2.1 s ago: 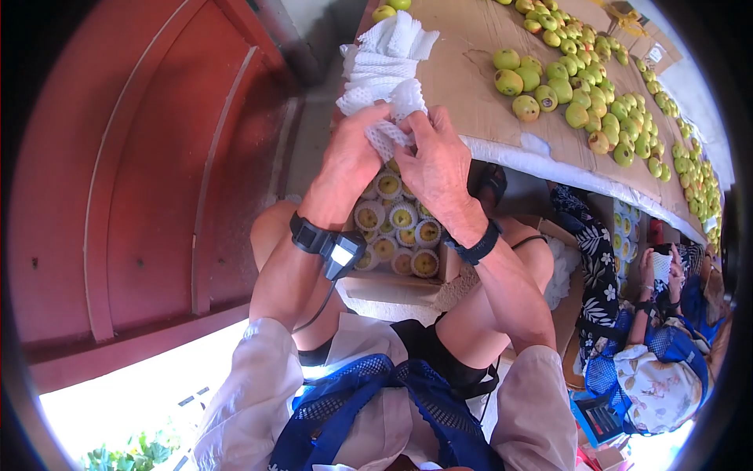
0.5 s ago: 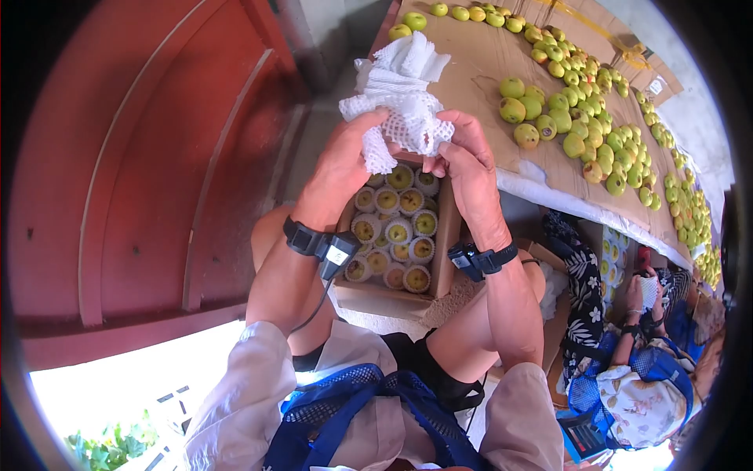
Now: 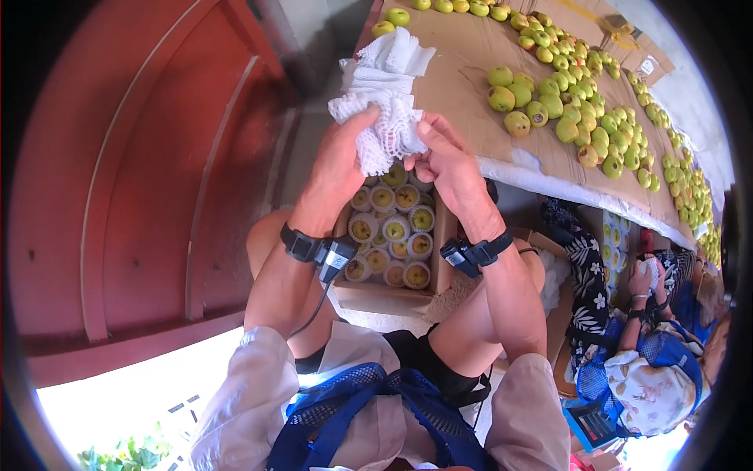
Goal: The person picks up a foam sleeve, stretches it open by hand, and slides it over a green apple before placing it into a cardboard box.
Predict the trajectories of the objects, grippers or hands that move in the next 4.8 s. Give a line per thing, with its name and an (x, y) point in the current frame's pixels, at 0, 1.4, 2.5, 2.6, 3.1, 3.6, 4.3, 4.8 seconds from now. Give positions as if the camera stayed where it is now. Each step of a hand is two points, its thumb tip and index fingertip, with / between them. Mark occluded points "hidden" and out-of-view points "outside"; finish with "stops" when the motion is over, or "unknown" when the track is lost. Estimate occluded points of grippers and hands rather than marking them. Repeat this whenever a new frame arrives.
bunch of white foam net sleeves: (361, 133) (364, 138) (405, 149) (416, 161) (379, 133) (397, 136) (367, 136) (384, 150)
white foam net sleeve: (400, 127) (411, 133) (437, 131) (446, 127) (435, 155) (432, 154) (429, 144) (447, 120)
left hand: (373, 109)/(390, 99) (374, 107)/(389, 104) (421, 156)/(423, 146) (425, 166)/(432, 155) (406, 126)/(410, 118) (416, 146)/(416, 122) (391, 132)/(391, 125) (408, 145)/(396, 134)
right hand: (422, 128)/(410, 123) (448, 119)/(440, 117) (457, 117)/(452, 121) (467, 116)/(464, 114) (445, 123)/(441, 121) (444, 122)/(439, 117) (456, 120)/(451, 119) (479, 110)/(475, 115)

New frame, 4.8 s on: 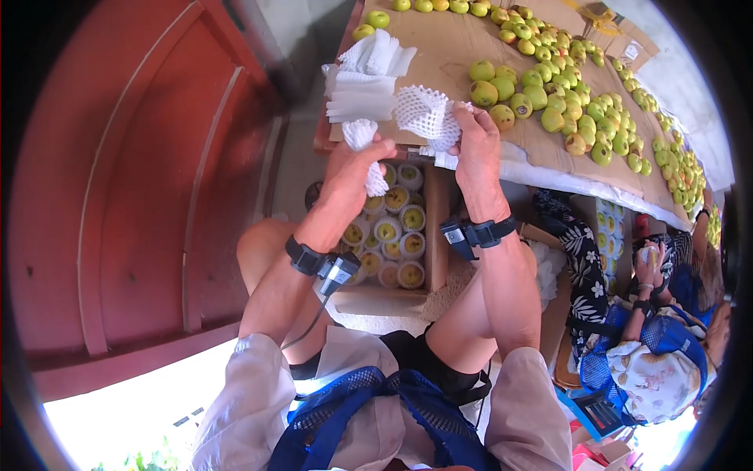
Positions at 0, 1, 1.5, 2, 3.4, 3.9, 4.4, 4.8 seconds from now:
bunch of white foam net sleeves: (366, 151) (348, 126) (363, 134) (364, 134) (358, 143) (362, 145) (369, 148) (379, 154)
white foam net sleeve: (428, 117) (393, 133) (403, 128) (396, 130) (406, 128) (393, 136) (392, 142) (395, 159)
left hand: (390, 144)/(378, 134) (377, 122)/(372, 109) (388, 133)/(378, 114) (390, 128)/(383, 111) (377, 122)/(380, 119) (368, 108)/(384, 115) (364, 107)/(380, 111) (384, 119)/(387, 119)
right hand: (459, 104)/(455, 110) (413, 127)/(420, 119) (407, 130)/(423, 124) (398, 140)/(407, 122) (419, 135)/(404, 131) (407, 137)/(390, 136) (399, 139)/(386, 130) (394, 144)/(386, 128)

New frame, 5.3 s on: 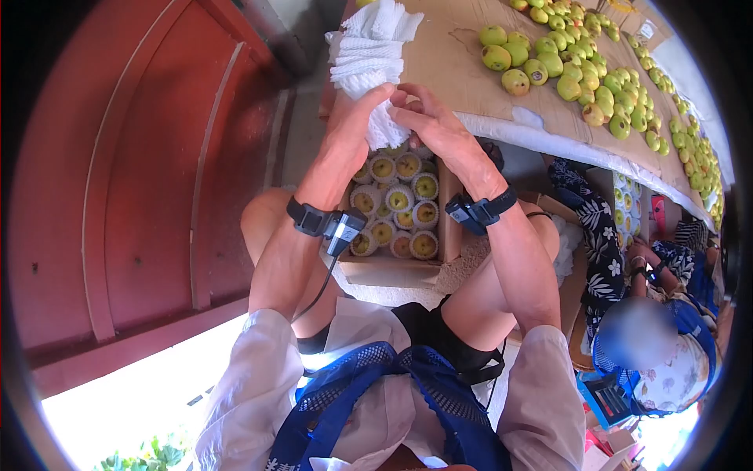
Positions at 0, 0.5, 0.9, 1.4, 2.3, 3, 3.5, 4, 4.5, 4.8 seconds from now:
bunch of white foam net sleeves: (382, 118) (392, 117) (398, 130) (407, 123) (384, 150) (416, 213) (426, 232) (444, 234) (421, 223) (419, 253)
left hand: (388, 87)/(392, 79) (416, 113)/(420, 95) (423, 134)/(427, 112) (428, 146)/(434, 132) (389, 149)/(414, 159) (413, 236)/(448, 246) (418, 271)/(465, 281) (457, 284)/(476, 278) (400, 207)/(413, 184) (428, 209)/(431, 190)
right hand: (390, 110)/(399, 92) (420, 96)/(402, 90) (414, 110)/(396, 96) (427, 95)/(417, 91) (424, 155)/(377, 117) (423, 216)/(396, 170) (432, 213)/(416, 190) (454, 204)/(459, 196) (422, 242)/(423, 233) (401, 281)/(379, 275)

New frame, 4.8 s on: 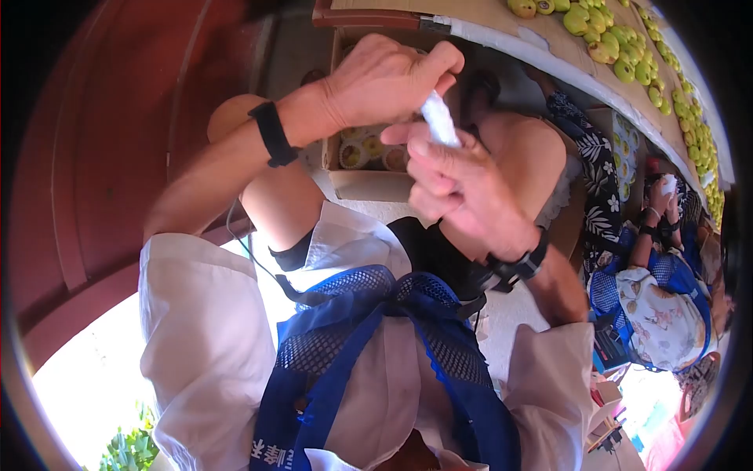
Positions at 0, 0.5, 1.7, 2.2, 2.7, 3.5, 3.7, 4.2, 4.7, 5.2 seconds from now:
bunch of white foam net sleeves: (439, 118) (435, 200) (407, 30) outside outside outside stops
left hand: (441, 87)/(446, 63) (484, 183)/(469, 166) outside/(403, 26) outside outside (330, 62)/(337, 53) (323, 70)/(329, 57) (308, 67)/(309, 56) (298, 67)/(298, 62) (309, 64)/(311, 57)
right hand: (421, 143)/(392, 141) (409, 201)/(379, 190) (453, 33)/outside (448, 9)/outside (446, 4)/(446, 1) (559, 77)/(560, 67) (497, 155)/(495, 149) (466, 149)/(463, 142) (477, 143)/(472, 141) (487, 143)/(478, 139)

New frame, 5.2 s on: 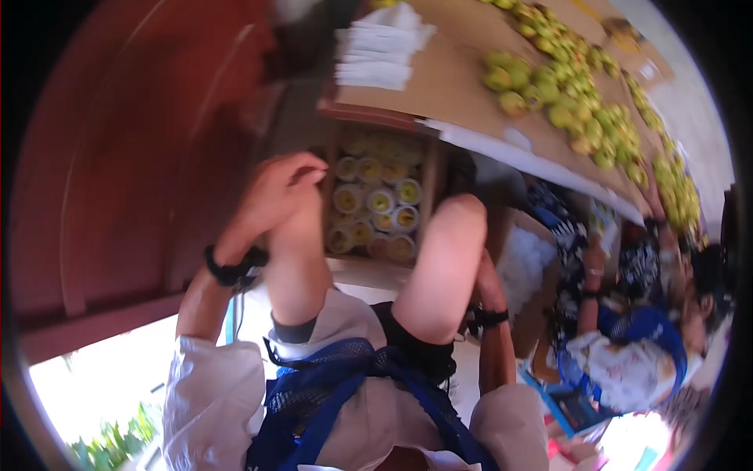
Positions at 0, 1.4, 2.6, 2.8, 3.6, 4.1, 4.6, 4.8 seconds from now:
white foam net sleeve: hidden hidden hidden hidden (395, 20) (390, 18) (394, 25) (395, 36)
left hand: (315, 176)/(317, 168) (313, 162)/(321, 160) (364, 56)/(367, 53) (369, 62)/(373, 58) (377, 77)/(381, 69) (369, 67)/(375, 58) (386, 43)/(386, 41) (393, 36)/(396, 39)
right hand: (458, 247)/(450, 242) (592, 216)/(582, 189) (412, 40)/(417, 32) (402, 42)/(408, 31) (409, 34)/(411, 35) (417, 25)/(421, 25) (421, 35)/(425, 32) (413, 58)/(420, 52)

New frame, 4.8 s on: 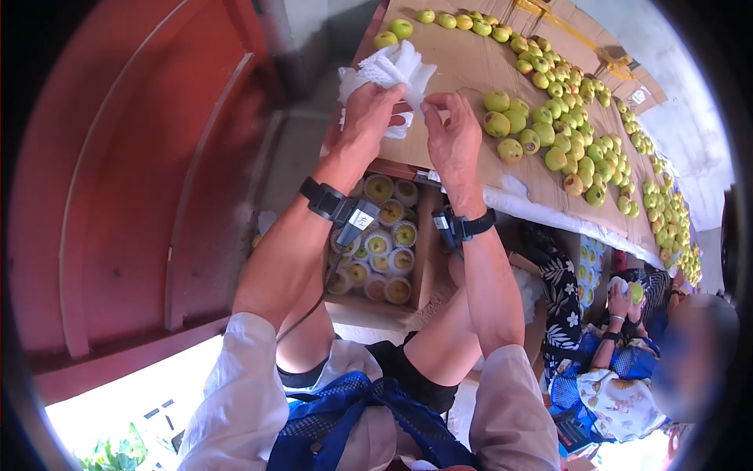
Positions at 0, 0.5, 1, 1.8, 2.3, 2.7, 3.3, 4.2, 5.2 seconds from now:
white foam net sleeve: (407, 82) (448, 114) (461, 123) (458, 135) (468, 116) (479, 132) (480, 129) (462, 134) (477, 134)
left hand: (406, 83)/(407, 84) (439, 118)/(439, 116) (463, 139)/(459, 131) (452, 132)/(455, 128) (446, 123)/(447, 112) (452, 133)/(469, 121) (473, 147)/(474, 115) (444, 113)/(456, 115) (453, 117)/(463, 112)
right hand: (425, 109)/(432, 102) (466, 127)/(460, 126) (479, 131)/(470, 129) (478, 142)/(467, 141) (496, 129)/(481, 136) (498, 139)/(486, 132) (482, 143)/(488, 126) (492, 136)/(483, 134) (509, 139)/(497, 127)

